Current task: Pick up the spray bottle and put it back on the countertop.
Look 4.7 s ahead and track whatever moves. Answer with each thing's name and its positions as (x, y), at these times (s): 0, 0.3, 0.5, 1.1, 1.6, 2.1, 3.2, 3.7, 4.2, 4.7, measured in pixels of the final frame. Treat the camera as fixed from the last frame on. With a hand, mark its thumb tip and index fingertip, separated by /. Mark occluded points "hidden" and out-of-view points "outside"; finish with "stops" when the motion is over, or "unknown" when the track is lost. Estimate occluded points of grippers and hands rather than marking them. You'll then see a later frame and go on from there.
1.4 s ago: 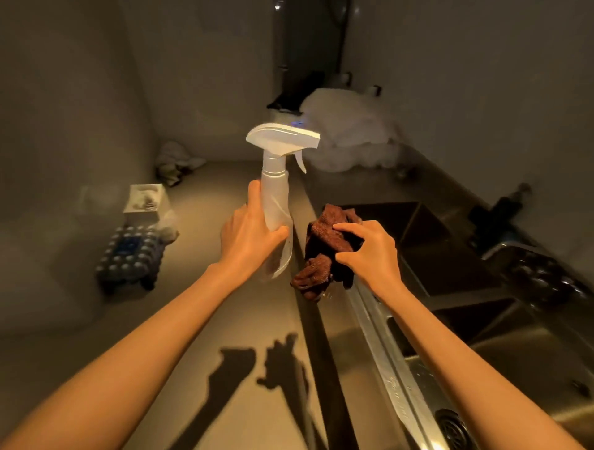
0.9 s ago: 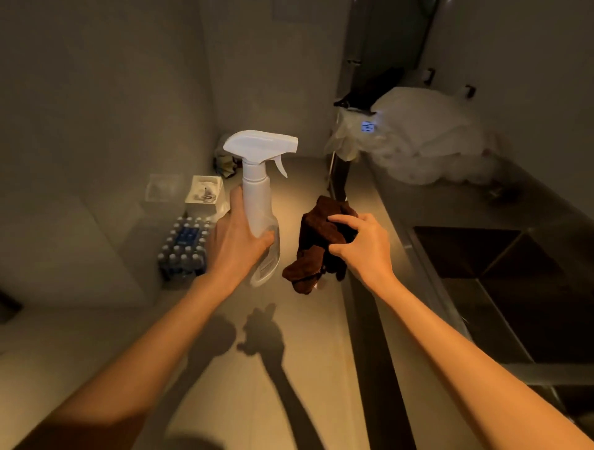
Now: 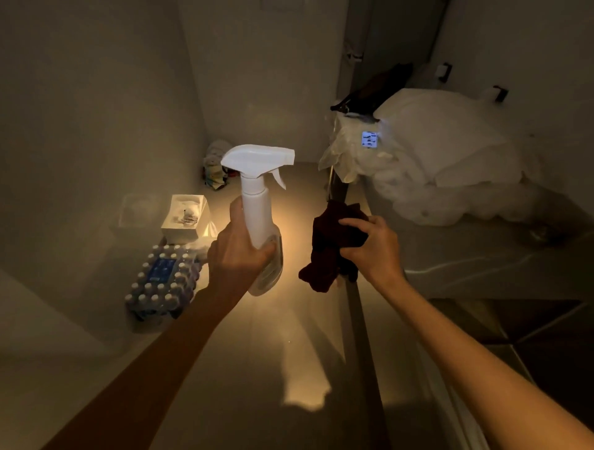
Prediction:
white spray bottle: (258, 215) (282, 189) (291, 165) (381, 157) (452, 163) (477, 185) (463, 204) (462, 194) (457, 198) (457, 198)
dark brown rag: (331, 245) (337, 226) (341, 202) (408, 206) (474, 209) (479, 226) (463, 235) (457, 227) (450, 217) (460, 211)
left hand: (280, 237)/(246, 200) (298, 206)/(271, 174) (303, 179)/(283, 150) (385, 170)/(380, 142) (453, 174)/(454, 145) (470, 192)/(480, 168) (460, 206)/(467, 187) (458, 197)/(464, 176) (441, 201)/(451, 168) (447, 198)/(476, 172)
right hand: (340, 251)/(342, 219) (346, 230)/(347, 204) (349, 206)/(352, 184) (413, 210)/(426, 193) (477, 215)/(500, 201) (477, 231)/(505, 224) (459, 238)/(485, 237) (453, 231)/(479, 228) (446, 221)/(471, 217) (457, 215)/(485, 207)

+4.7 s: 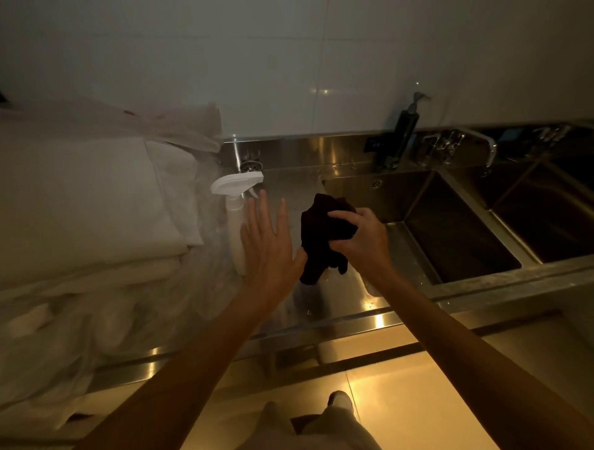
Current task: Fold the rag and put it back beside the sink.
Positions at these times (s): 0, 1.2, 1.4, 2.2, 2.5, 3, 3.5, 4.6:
dark brown rag: (324, 237) (455, 208) (452, 207) (450, 191) (447, 223) (445, 233) (372, 254) (338, 273)
left hand: (306, 245)/(281, 198) (452, 185)/(449, 181) (460, 170)/(455, 170) (465, 139)/(471, 140) (449, 172)/(456, 166) (417, 205)/(429, 199) (351, 220)/(361, 221) (285, 269)/(296, 264)
right hand: (330, 242)/(332, 211) (466, 207)/(466, 177) (459, 204)/(458, 174) (488, 170)/(490, 158) (482, 192)/(482, 182) (460, 222)/(458, 217) (385, 251)/(387, 244) (311, 292)/(320, 284)

